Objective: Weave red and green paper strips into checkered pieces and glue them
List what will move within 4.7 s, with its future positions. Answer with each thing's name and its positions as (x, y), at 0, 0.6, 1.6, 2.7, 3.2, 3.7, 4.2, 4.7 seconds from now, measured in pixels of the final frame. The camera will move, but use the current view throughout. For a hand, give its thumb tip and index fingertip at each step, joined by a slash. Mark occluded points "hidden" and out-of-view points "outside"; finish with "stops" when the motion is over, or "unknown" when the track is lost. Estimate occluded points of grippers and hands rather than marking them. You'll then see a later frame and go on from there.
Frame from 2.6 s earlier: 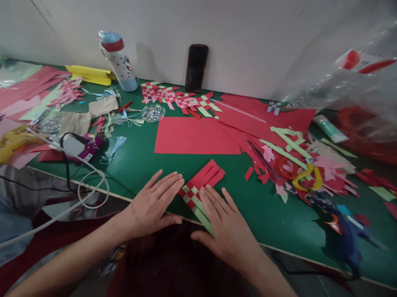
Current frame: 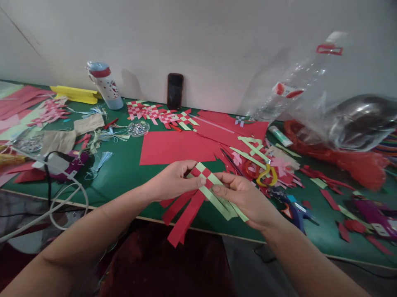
red and green woven paper piece: (200, 186) (194, 194) (189, 197) (187, 207) (186, 204) (194, 204) (206, 167) (192, 197)
left hand: (209, 181)/(205, 182) (196, 200)/(189, 186) (187, 189)/(187, 188) (194, 202)/(193, 191) (190, 201)/(190, 191) (201, 192)/(200, 193) (176, 174)/(179, 163) (188, 232)/(191, 208)
right hand: (210, 186)/(200, 177) (198, 197)/(195, 194) (195, 202)/(193, 201) (192, 213)/(192, 213) (198, 212)/(199, 215) (209, 204)/(212, 210) (221, 179)/(212, 173) (209, 211)/(205, 199)

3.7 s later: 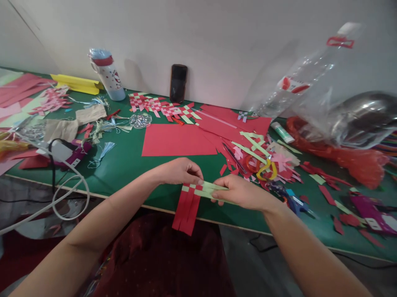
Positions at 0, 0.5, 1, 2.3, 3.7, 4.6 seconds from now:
red and green woven paper piece: (195, 194) (208, 159) (194, 189) (198, 195) stops
left hand: (203, 182)/(202, 184) (179, 164)/(182, 153) (188, 221)/(192, 198) (189, 218)/(195, 200) (191, 218)/(196, 201) (188, 219)/(195, 200)
right hand: (211, 194)/(213, 200) (223, 170)/(214, 165) (210, 202)/(206, 191) (206, 199)/(198, 191) (193, 220)/(192, 183) (198, 195)/(199, 168)

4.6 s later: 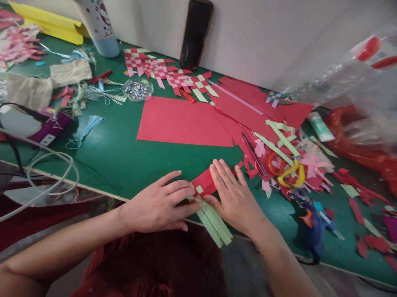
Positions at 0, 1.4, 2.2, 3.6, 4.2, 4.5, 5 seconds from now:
red and green woven paper piece: (202, 196) (204, 199) (204, 197) (220, 215) stops
blue hot glue gun: (311, 219) (311, 219) (330, 224) (340, 241) (327, 239) (327, 240) (362, 276)
small pink paper scrap: (265, 186) (265, 186) (265, 186) (274, 175) (275, 181) (277, 180) (276, 191)
left hand: (188, 226)/(200, 205) (182, 226)/(198, 209) (179, 221)/(202, 209) (287, 175)/(278, 179) (286, 178)/(279, 180) (287, 177)/(279, 181) (281, 172)/(282, 177)
right hand: (203, 196)/(210, 164) (223, 200)/(231, 171) (322, 233)/(323, 233) (343, 247)/(315, 234) (316, 241)/(321, 224) (318, 243)/(322, 229) (348, 275)/(331, 263)

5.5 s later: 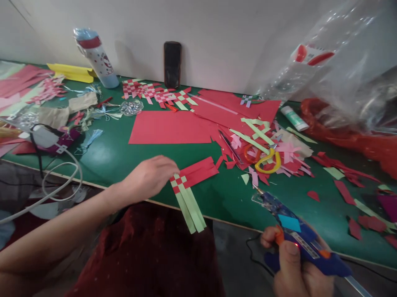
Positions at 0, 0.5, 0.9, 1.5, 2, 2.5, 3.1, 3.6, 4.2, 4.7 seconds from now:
blue hot glue gun: (298, 235) (268, 228) (263, 223) (258, 221) (251, 223) (245, 227) (259, 231) (256, 226) (244, 218) (243, 218)
left hand: (173, 171)/(182, 172) (169, 212)/(182, 189) (171, 216)/(180, 191) (178, 217)/(182, 189) (181, 211)/(181, 191) (183, 192)/(186, 186) (182, 188)/(187, 185) stops
right hand: (286, 235)/(279, 228) (259, 231)/(257, 218) (252, 227)/(253, 213) (248, 228)/(253, 210) (243, 230)/(245, 211) (242, 232)/(243, 213) (257, 236)/(254, 218) (255, 231)/(252, 214) (244, 226)/(241, 204) (243, 225)/(240, 204)

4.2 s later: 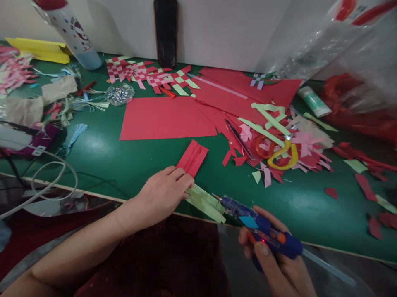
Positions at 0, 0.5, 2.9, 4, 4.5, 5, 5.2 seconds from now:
blue hot glue gun: (259, 228) (258, 228) hidden (224, 234) (280, 249) (258, 231) (267, 232)

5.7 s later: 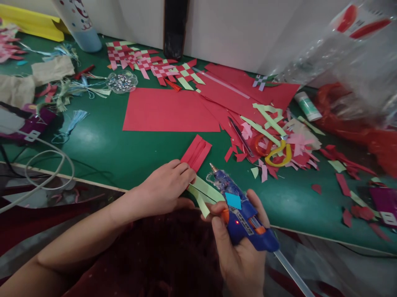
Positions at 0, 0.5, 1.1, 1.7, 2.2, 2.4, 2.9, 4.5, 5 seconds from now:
blue hot glue gun: (241, 212) (250, 213) (226, 223) (228, 224) (227, 225) (228, 222) (232, 227) hidden (366, 240)
left hand: (195, 202)/(190, 184) (193, 186)/(189, 189) (190, 184)/(189, 189) (190, 184)/(188, 189) (190, 184)/(188, 189) (190, 183)/(189, 189) (190, 183)/(188, 189) (187, 203)/(197, 196) (186, 212)/(196, 197)
right hand: (221, 216)/(249, 191) (236, 219)/(253, 191) (223, 232)/(228, 197) (224, 230)/(230, 195) (222, 230)/(223, 223) (220, 228)/(223, 224) (225, 233)/(223, 224) unknown

